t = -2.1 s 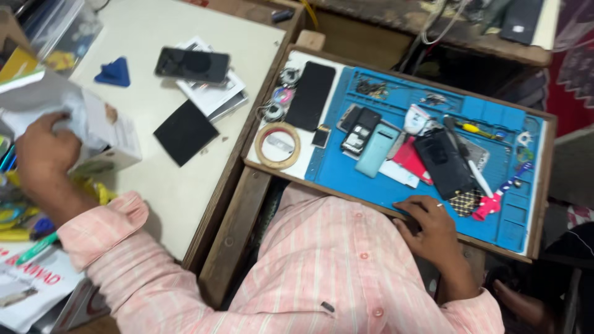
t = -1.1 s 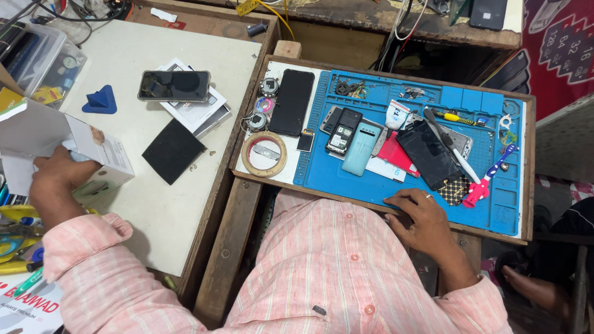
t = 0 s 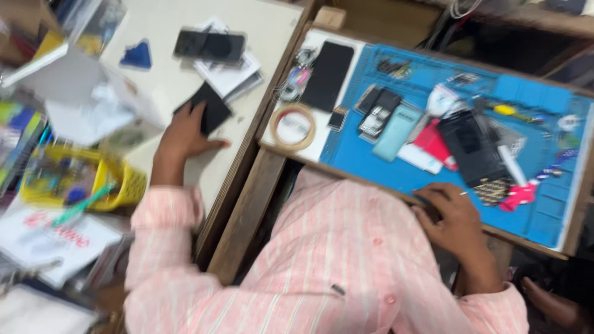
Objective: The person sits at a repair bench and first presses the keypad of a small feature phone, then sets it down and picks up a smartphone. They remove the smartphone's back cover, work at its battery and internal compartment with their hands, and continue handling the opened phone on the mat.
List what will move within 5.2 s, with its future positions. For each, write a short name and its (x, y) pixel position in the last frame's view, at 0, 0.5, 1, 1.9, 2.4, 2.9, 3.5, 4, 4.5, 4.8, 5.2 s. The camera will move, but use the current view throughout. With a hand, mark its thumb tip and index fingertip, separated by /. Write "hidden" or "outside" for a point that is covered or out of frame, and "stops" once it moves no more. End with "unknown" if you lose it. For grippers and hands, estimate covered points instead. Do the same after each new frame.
black square pad: (206, 109) (181, 103) (93, 103) hidden hidden hidden hidden (89, 78) stops
left hand: (231, 147)/(203, 98) (158, 103)/(163, 97) (102, 126)/(99, 104) unknown
right hand: (416, 207)/(418, 190) (404, 199)/(407, 189) (404, 205)/(406, 191) (401, 205)/(404, 190) (405, 208)/(408, 193) (402, 207)/(406, 191) (404, 199)/(407, 187) (400, 206)/(403, 190) stops

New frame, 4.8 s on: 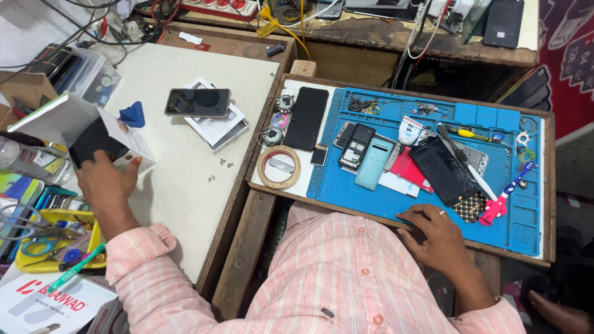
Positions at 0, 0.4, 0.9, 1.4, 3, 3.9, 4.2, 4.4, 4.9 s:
green and white cardboard box: (98, 139) (98, 139) (98, 139) (98, 139) (97, 158) (100, 164) (102, 165) (112, 162) (106, 159)
black square pad: (97, 144) (97, 143) (83, 143) (93, 156) (93, 156) hidden hidden hidden hidden
left hand: (136, 157)/(106, 155) (118, 152)/(72, 147) (122, 150)/(101, 149) (104, 134)/(44, 138) (94, 144)/(30, 118) (115, 166)/(73, 135) (124, 167)/(75, 130) (141, 165)/(68, 129) (230, 120)/(208, 83)

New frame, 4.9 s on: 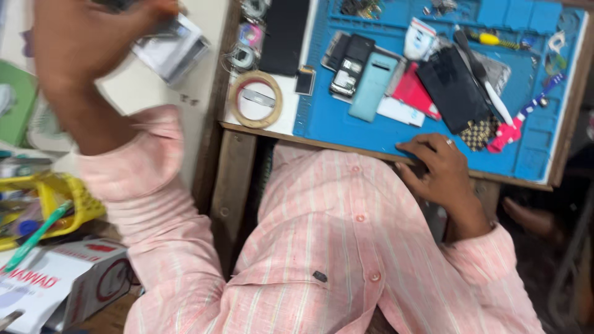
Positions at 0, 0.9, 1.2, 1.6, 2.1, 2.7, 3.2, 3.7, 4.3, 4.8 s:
keypad feature phone: (352, 66) (349, 45) (344, 24) (377, 68) (378, 74) (376, 82) (374, 82) (377, 56) (377, 64) (384, 69)
teal phone back cover: (373, 85) (371, 70) (383, 72) (386, 73) (385, 75) (378, 81) (375, 82) (376, 55) (378, 60) (384, 67)
left hand: (178, 34)/outside (347, 84)/(364, 0) (358, 70)/outside (382, 97)/outside (378, 121)/(395, 2) (384, 82)/(387, 5) (385, 55)/(398, 13) (375, 36)/(387, 4) (376, 40)/(378, 34) (386, 52)/(394, 25)
right hand: (397, 166)/(400, 148) (357, 105)/(373, 36) (367, 107)/(397, 37) (369, 111)/(400, 40) (371, 113)/(398, 45) (367, 123)/(386, 56) (363, 120)/(393, 43) (380, 90)/(419, 34) (401, 70)/(396, 56) (409, 67)/(403, 47)

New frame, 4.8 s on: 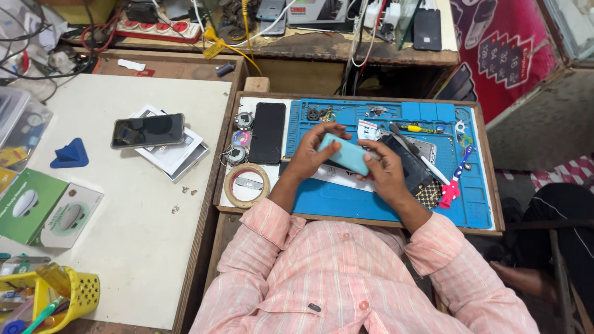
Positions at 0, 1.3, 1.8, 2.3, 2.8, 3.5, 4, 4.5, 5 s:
keypad feature phone: (345, 155) (341, 152) (350, 151) (349, 147) (353, 152) stops
left hand: (344, 143)/(345, 126) (344, 145)/(340, 139) (342, 160)/(346, 124) (343, 142)/(347, 123) (347, 152)/(347, 122) (352, 161)/(337, 114) (361, 182)/(344, 121) (362, 186)/(339, 122) (360, 180)/(341, 119)
right hand: (363, 151)/(356, 140) (355, 159)/(356, 152) (364, 151)/(356, 150) (355, 157)/(350, 152) (359, 158)/(354, 148) (364, 157)/(361, 150) stops

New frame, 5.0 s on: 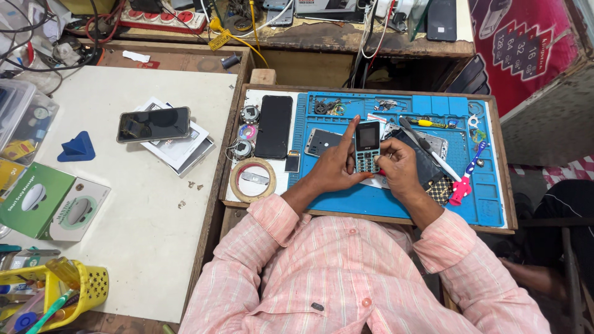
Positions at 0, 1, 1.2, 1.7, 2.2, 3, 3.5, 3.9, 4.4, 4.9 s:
keypad feature phone: (368, 147) (354, 133) (353, 132) (354, 133) (358, 137) (367, 144) (363, 152) (359, 157) (364, 149) (350, 149)
teal phone back cover: hidden hidden hidden hidden hidden (367, 142) (362, 154) (358, 158) (364, 148) hidden
left hand: (370, 178)/(351, 115) (365, 161)/(332, 105) (364, 161)/(331, 104) (364, 161)/(332, 104) (362, 163)/(340, 109) (353, 143)/(353, 130) (355, 148)/(355, 141) (357, 154)/(359, 146) (359, 156)/(363, 130) (361, 151)/(355, 143)
right hand: (373, 152)/(370, 147) (369, 152)/(368, 131) (370, 152)/(368, 132) (369, 154)/(365, 146) (364, 162)/(366, 151) (386, 143)/(384, 141) (367, 157)/(371, 148) (358, 166)/(362, 157) (383, 144)/(365, 148) (362, 157)/(357, 147)

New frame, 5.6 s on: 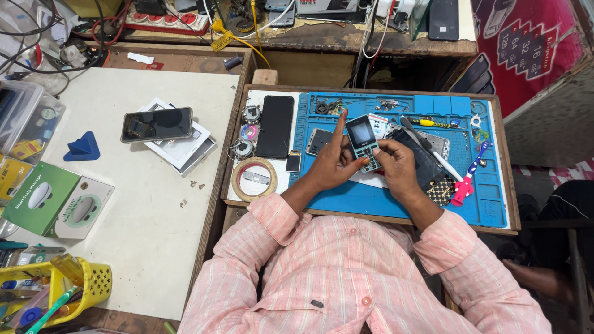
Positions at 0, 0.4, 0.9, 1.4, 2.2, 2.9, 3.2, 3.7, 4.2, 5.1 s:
left hand: (365, 162)/(341, 110) (371, 183)/(342, 112) (368, 176)/(343, 113) stops

